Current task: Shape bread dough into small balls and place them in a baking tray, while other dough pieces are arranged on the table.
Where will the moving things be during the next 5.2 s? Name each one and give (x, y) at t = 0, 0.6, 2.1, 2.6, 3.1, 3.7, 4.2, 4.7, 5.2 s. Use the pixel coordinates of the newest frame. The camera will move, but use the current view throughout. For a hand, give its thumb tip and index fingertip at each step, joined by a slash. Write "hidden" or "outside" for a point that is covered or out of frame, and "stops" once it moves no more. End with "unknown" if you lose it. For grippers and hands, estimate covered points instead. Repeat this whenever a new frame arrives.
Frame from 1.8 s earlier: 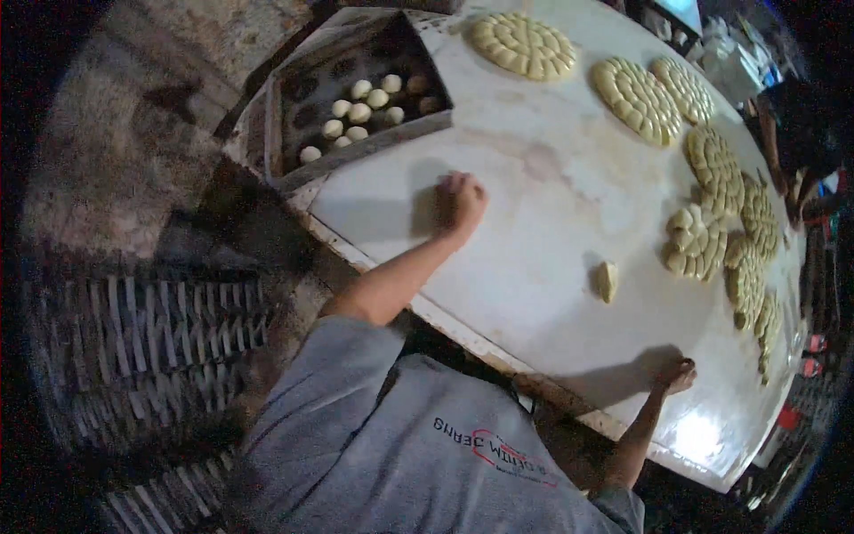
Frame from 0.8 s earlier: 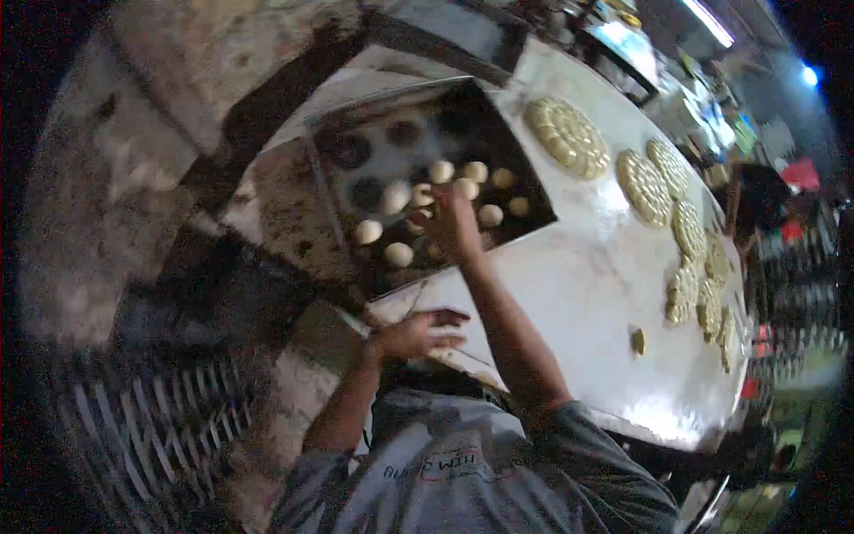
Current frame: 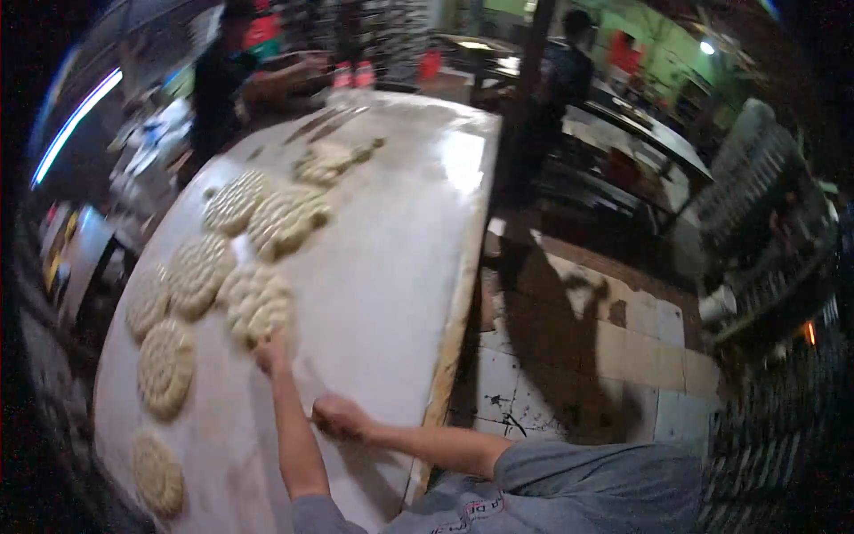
small dough ball: (267, 342) (337, 525) outside outside outside stops
small dough ball: (324, 417) (335, 383) (371, 340) (355, 449) hidden outside stops
left hand: (276, 322)/(267, 331) (348, 515)/(324, 523) outside outside outside outside/(331, 533) (330, 529)/(303, 532) (374, 415)/(360, 410) (395, 453)/(391, 441)
right hand: (319, 419)/(323, 415) (333, 386)/(332, 374) (357, 339)/(356, 332) (344, 448)/(339, 437) unknown

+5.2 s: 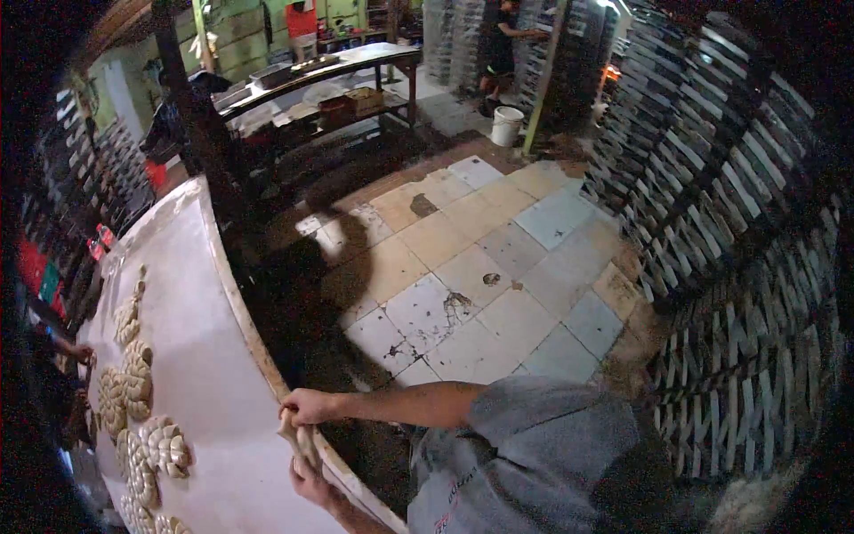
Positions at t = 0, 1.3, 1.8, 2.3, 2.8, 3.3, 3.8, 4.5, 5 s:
small dough ball: (304, 451) outside outside outside outside stops
small dough ball: (287, 422) (224, 372) (212, 384) outside outside outside stops
small dough ball: hidden hidden hidden hidden hidden hidden hidden (273, 471) outside
small dough ball: hidden hidden hidden hidden hidden hidden hidden (256, 445) (240, 387)
left hand: (298, 455)/(297, 452) outside outside outside outside (331, 529)/(332, 532) outside (277, 464)/(273, 466) outside
right hand: (296, 428)/(285, 420) (221, 384)/(216, 382) (211, 395)/(207, 390) outside unknown

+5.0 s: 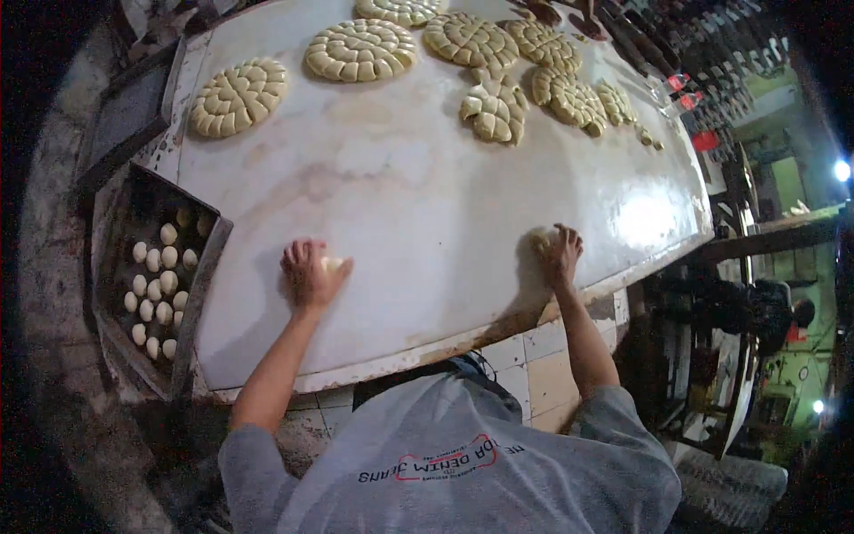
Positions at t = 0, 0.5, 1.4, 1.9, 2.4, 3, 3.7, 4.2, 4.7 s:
small dough ball: (328, 266) (384, 292) (164, 272) (114, 272) stops
small dough ball: (543, 242) (526, 262) (500, 274) (197, 32) hidden hidden hidden hidden hidden
small dough ball: hidden hidden hidden hidden hidden hidden hidden (394, 282) (414, 233)
small dough ball: hidden hidden hidden hidden hidden hidden hidden (493, 265) (514, 197)
left hand: (346, 260)/(325, 247) (394, 285)/(389, 284) (158, 272)/(150, 264) (117, 299)/(125, 280) (352, 334)/(346, 320) (457, 92)/(445, 92) (438, 261)/(436, 259) (374, 279)/(374, 269) (433, 221)/(426, 220)
right hand: (540, 241)/(558, 224) (524, 256)/(525, 247) (484, 268)/(481, 262) (66, 164)/(70, 135) (490, 253)/(500, 245) (543, 196)/(548, 192) (456, 274)/(467, 259) (531, 269)/(533, 261) (513, 198)/(516, 181)

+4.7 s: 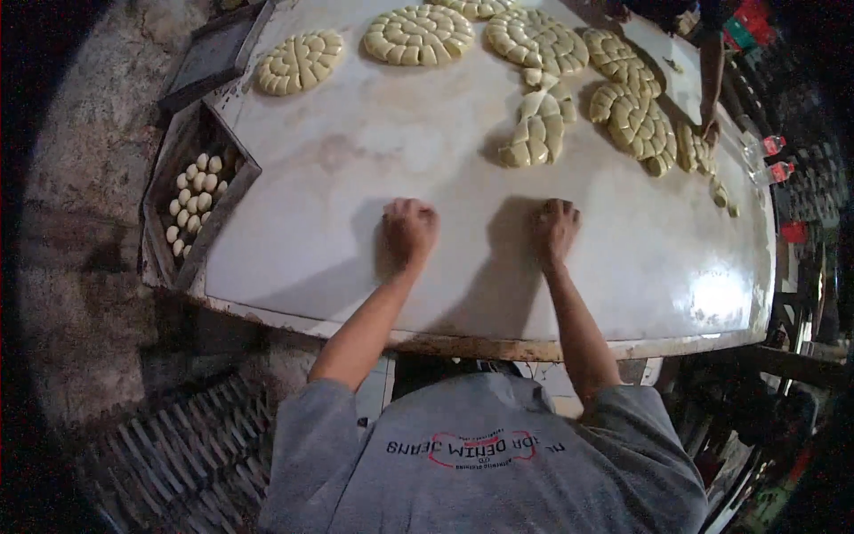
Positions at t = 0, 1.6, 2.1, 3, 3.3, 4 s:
small dough ball: (403, 222) (176, 232) (166, 221) stops
small dough ball: (548, 219) (243, 161) (217, 145) stops
segmented dough slab: (538, 124) (538, 124) (538, 124) (547, 120) (543, 130) (535, 146)
left hand: (432, 215)/(424, 212) (185, 215)/(179, 203) (263, 286)/(275, 264) (542, 140)/(521, 133) (491, 198)/(478, 192) (350, 266)/(348, 263)
right hand: (539, 217)/(548, 201) (226, 160)/(237, 139) (290, 158)/(297, 141) (548, 200)/(555, 200) (532, 169)/(538, 167) (475, 213)/(498, 213)

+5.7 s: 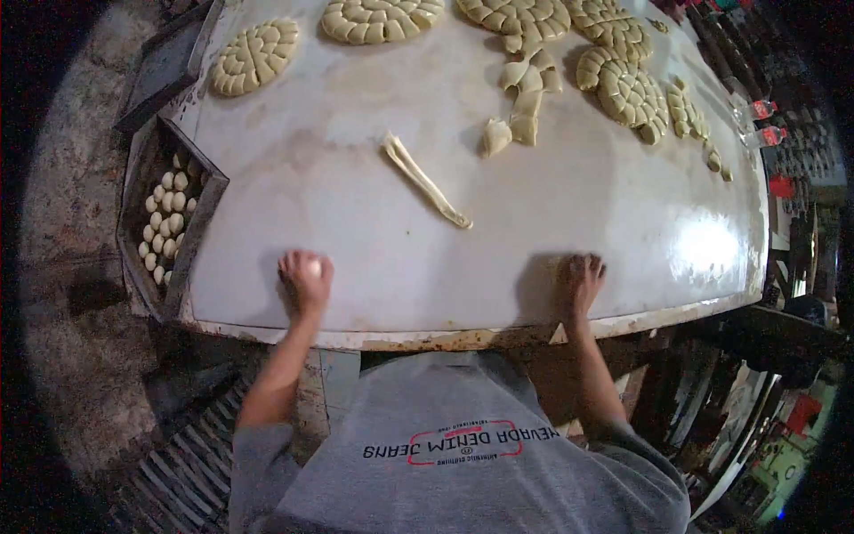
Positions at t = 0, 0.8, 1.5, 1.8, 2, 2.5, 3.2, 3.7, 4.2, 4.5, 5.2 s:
small dough ball: (312, 268) (316, 262) (153, 233) (133, 245) stops
small dough ball: (574, 274) (583, 249) (148, 181) (90, 197) (136, 231) stops
stretched dough piece: (426, 183) (426, 183) (426, 183) (426, 183) (426, 183) (426, 183) (344, 257) (318, 197) (272, 223) (327, 193) (305, 269)
small dough ball: (495, 136) (495, 136) (495, 136) (495, 136) (495, 136) (495, 136) (498, 130) (485, 210) (530, 271) (497, 210) (499, 261)
left hand: (319, 260)/(312, 260) (316, 248)/(312, 243) (159, 233)/(149, 223) (135, 327)/(143, 303) (233, 334)/(249, 312) (411, 162)/(379, 123) (344, 245)/(340, 245) (341, 185)/(336, 188) (290, 219)/(282, 215) (348, 181)/(347, 184) (312, 256)/(311, 257)
right hand: (569, 268)/(579, 255) (578, 232)/(586, 228) (141, 194)/(146, 166) (92, 220)/(87, 203) (187, 209)/(177, 195) (541, 251)/(549, 251) (486, 132)/(501, 121) (487, 199)/(500, 198) (528, 257)/(536, 254) (495, 194)/(502, 192) (494, 248)/(499, 240)

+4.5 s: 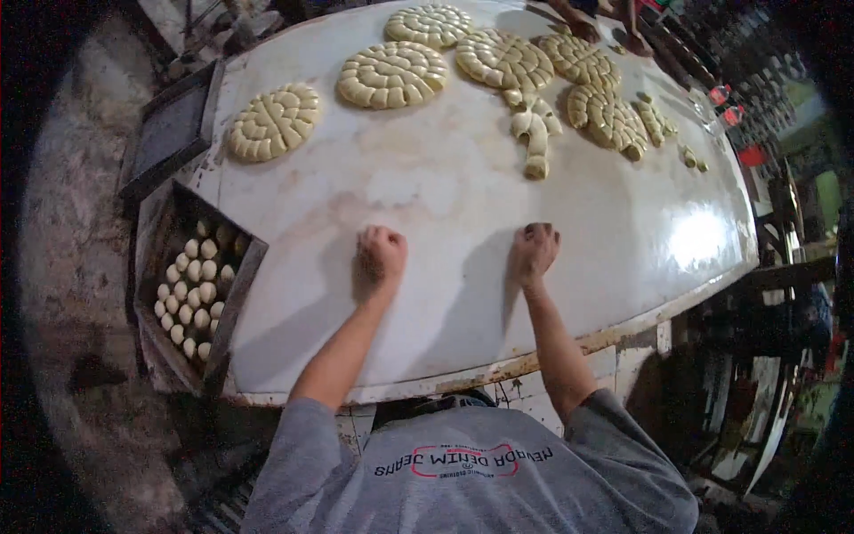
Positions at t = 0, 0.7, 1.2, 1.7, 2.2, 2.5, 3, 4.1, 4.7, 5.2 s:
stretched dough piece: (376, 250) (362, 325) (326, 325) (305, 352) (315, 349) (292, 325) (291, 350) (298, 344) (319, 291) (298, 299)
small dough ball: (532, 244) (543, 287) (563, 290) (331, 351) (540, 308) (524, 291) (533, 305) (139, 180) (172, 234) hidden
left hand: (393, 236)/(392, 240) (364, 313)/(363, 314) (344, 309)/(342, 305) (328, 351)/(335, 347) (351, 350)/(342, 332) (312, 311)/(300, 309) (304, 341)/(299, 341) (332, 343)/(320, 327) (341, 282)/(331, 284) (305, 289)/(301, 287)
right hand: (525, 232)/(530, 229) (533, 279)/(536, 271) (560, 276)/(566, 264) (328, 335)/(340, 323) (534, 284)/(542, 284) (518, 271)/(534, 265) (521, 291)/(525, 285) (156, 174)/(158, 156) (514, 297)/(523, 296) (483, 298)/(492, 295)

